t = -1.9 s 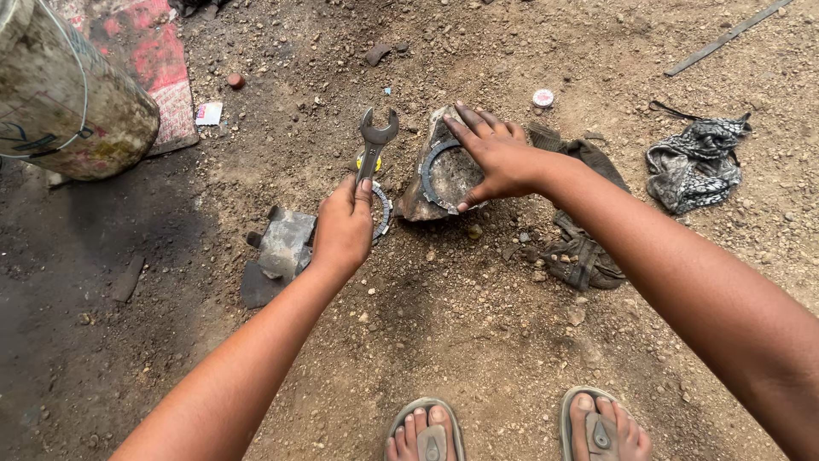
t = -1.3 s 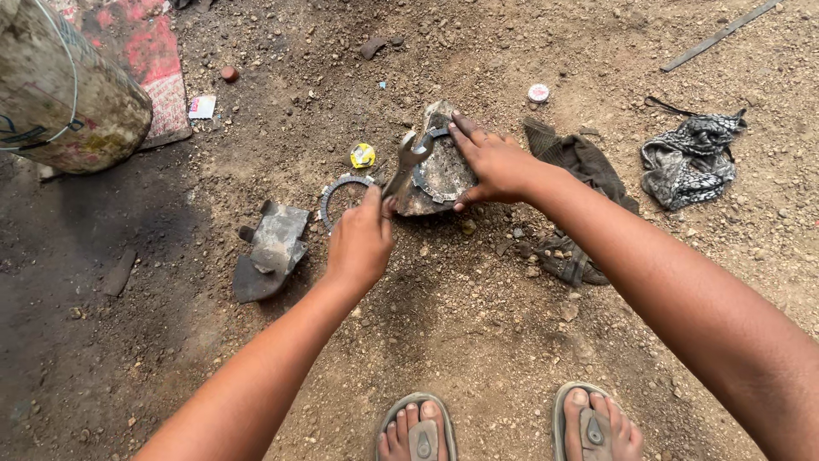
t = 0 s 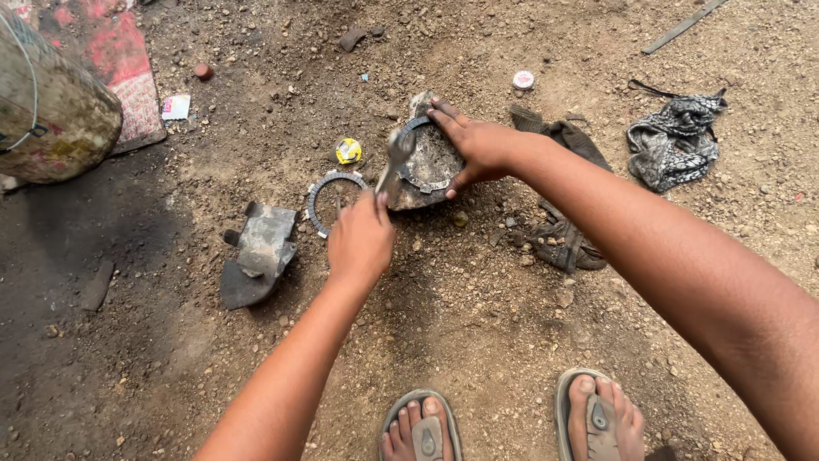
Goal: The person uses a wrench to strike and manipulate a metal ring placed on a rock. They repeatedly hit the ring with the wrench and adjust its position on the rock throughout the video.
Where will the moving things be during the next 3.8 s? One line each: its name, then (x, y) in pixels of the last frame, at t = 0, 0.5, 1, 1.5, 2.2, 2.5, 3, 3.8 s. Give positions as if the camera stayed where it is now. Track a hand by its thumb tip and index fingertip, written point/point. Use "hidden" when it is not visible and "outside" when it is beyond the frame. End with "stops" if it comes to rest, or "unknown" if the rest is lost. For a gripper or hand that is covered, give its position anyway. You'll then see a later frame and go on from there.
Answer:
steel open-ended wrench: (383, 191) (384, 214) (393, 204) (400, 201) (361, 201) (370, 198) (381, 190) (341, 167)
left hand: (384, 195)/(384, 210) (382, 218)/(376, 228) (393, 212)/(390, 223) (399, 210)/(395, 222) (363, 204)/(364, 216) (372, 199)/(370, 213) (381, 195)/(373, 205) (343, 170)/(344, 178)
right hand: (457, 201)/(438, 110) (457, 198)/(429, 111) (452, 197)/(423, 114) (438, 205)/(430, 113) (454, 187)/(442, 109) (427, 189)/(433, 107) (426, 193)/(432, 105) (430, 196)/(430, 109)

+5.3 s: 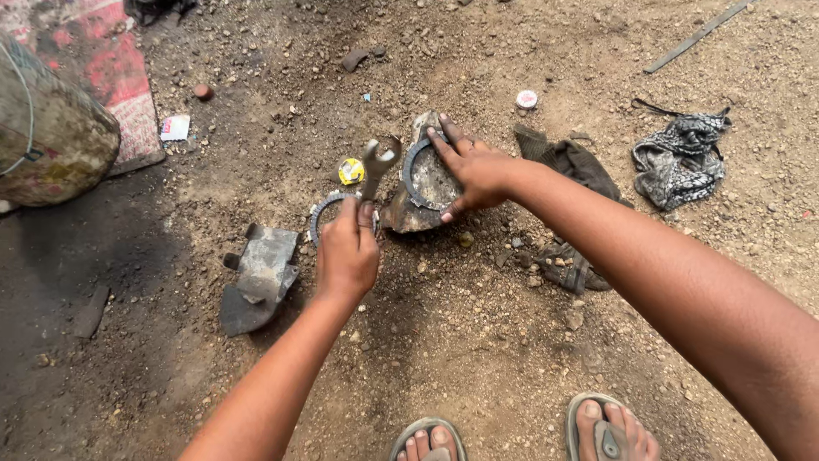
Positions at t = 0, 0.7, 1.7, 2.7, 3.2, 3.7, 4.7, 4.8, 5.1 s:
steel open-ended wrench: (363, 205) (389, 218) (379, 222) (380, 217) (390, 240) (410, 243) (457, 181) (470, 177) (541, 183)
metal clutch plate ring: (438, 173) (432, 175) (436, 179) (432, 178) (429, 182) (434, 190) (447, 179) (447, 170) (454, 172)
left hand: (366, 213)/(367, 230) (391, 220)/(385, 240) (380, 221)/(380, 241) (384, 226)/(386, 238) (392, 235)/(390, 253) (414, 240)/(401, 256) (455, 177)/(465, 181) (446, 167)/(453, 170) (458, 219)/(425, 134)
right hand: (444, 223)/(431, 129) (444, 227)/(422, 133) (446, 227)/(423, 136) (441, 231)/(423, 140) (445, 229)/(424, 141) (443, 232)/(428, 138) (457, 220)/(457, 211) (466, 212)/(465, 210) (521, 202)/(500, 197)

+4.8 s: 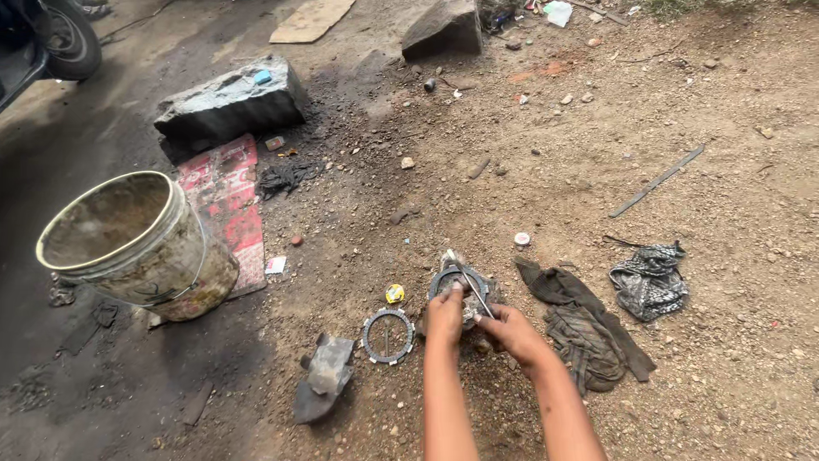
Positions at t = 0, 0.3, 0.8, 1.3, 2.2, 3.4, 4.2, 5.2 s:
steel open-ended wrench: (477, 295) (530, 296) (537, 312) (533, 335) (526, 331) (501, 286) (503, 278) (509, 273)
metal clutch plate ring: (458, 289) (463, 291) (454, 292) (455, 285) (445, 291) (433, 290) stops
left hand: (457, 287)/(463, 290) (470, 329)/(440, 263) (468, 325)/(427, 263) (472, 312)/(427, 262) (456, 326)/(441, 255) (454, 322)/(425, 257) (454, 308)/(414, 255) (453, 312)/(415, 257)
right hand: (476, 323)/(475, 323) (516, 311)/(500, 309) (532, 316)/(519, 327) (524, 331)/(517, 347) (522, 338)/(522, 348) (484, 296)/(503, 298) (478, 271)/(502, 290) (486, 269)/(500, 286)

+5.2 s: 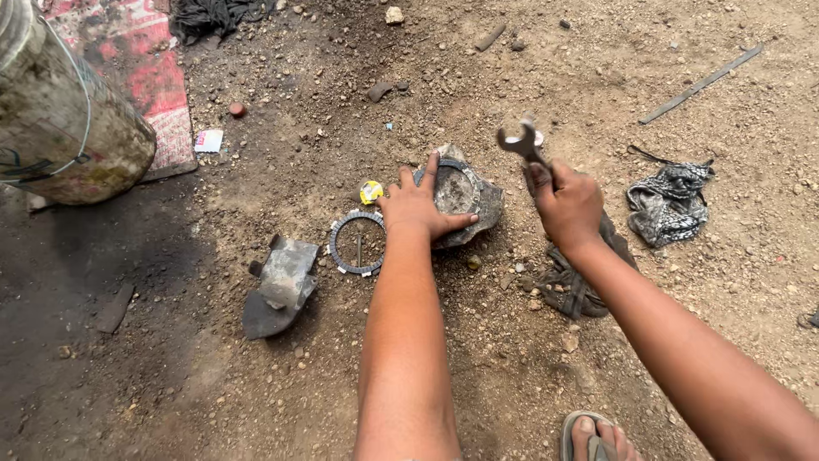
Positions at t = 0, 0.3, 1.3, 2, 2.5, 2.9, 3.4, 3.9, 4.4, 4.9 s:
steel open-ended wrench: (549, 184) (537, 191) (525, 192) (523, 206) (544, 173) (542, 164) (534, 205) (547, 195) (543, 165) (558, 155)
right hand: (523, 177)/(532, 198) (515, 186)/(513, 193) (503, 181)/(518, 196) (500, 192)/(524, 209) (513, 174)/(522, 205) (509, 158)/(520, 198) (499, 177)/(524, 201) (503, 183)/(536, 200) (512, 162)/(532, 185) (529, 138)/(536, 179)

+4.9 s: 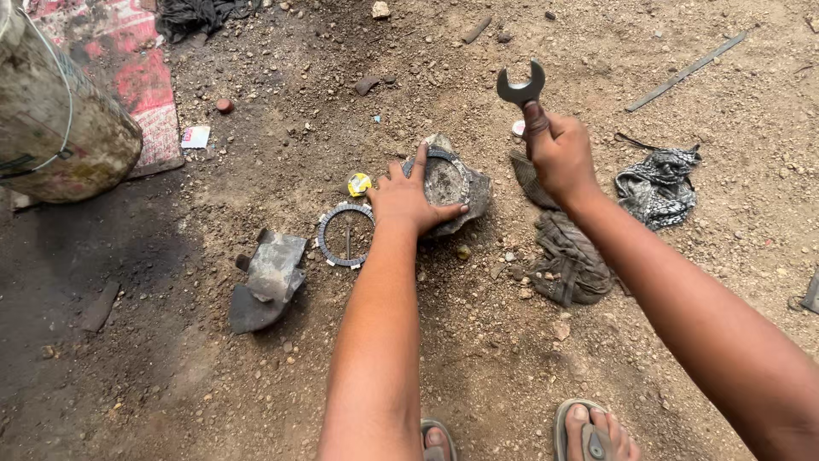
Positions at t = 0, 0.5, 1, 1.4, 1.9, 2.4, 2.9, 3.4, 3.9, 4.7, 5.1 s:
steel open-ended wrench: (543, 141) (509, 196) (502, 178) (515, 167) (534, 169) (521, 189) (520, 170) (547, 144) (527, 168) (531, 100) (530, 151)
right hand: (513, 124)/(522, 165) (481, 183)/(505, 191) (479, 174)/(500, 184) (487, 169)/(506, 188) (500, 164)/(514, 186) (504, 164)/(523, 182) (485, 156)/(502, 174) (515, 141)/(532, 168) (488, 155)/(521, 180) (497, 97)/(513, 130) (510, 141)/(533, 168)

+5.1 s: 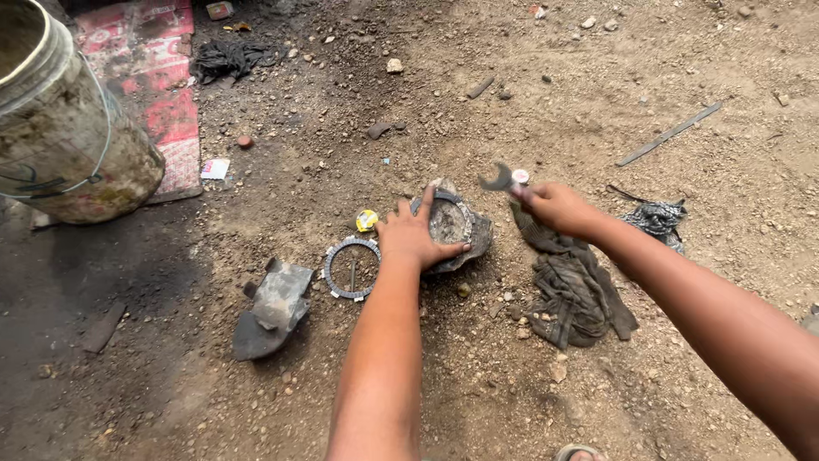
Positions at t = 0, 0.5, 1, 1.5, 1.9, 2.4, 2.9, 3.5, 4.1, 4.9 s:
steel open-ended wrench: (537, 200) (540, 180) (549, 188) (510, 240) (522, 250) (535, 239) (536, 189) (554, 192) (534, 227) (550, 201)
left hand: (471, 248)/(430, 182) (469, 251)/(432, 181) (473, 253)/(435, 184) (473, 252)/(436, 178) (477, 252)/(440, 178) (473, 252)/(438, 179) (476, 254)/(441, 181) (476, 251)/(441, 181) (476, 244)/(440, 175) (482, 244)/(462, 184)
right hand: (520, 189)/(540, 215) (512, 176)/(520, 201) (532, 173)/(540, 204) (490, 227)/(511, 244) (502, 235)/(523, 254) (508, 238)/(532, 247) (514, 187)/(530, 215) (537, 171)/(537, 202) (519, 221)/(531, 239) (527, 195)/(537, 204)

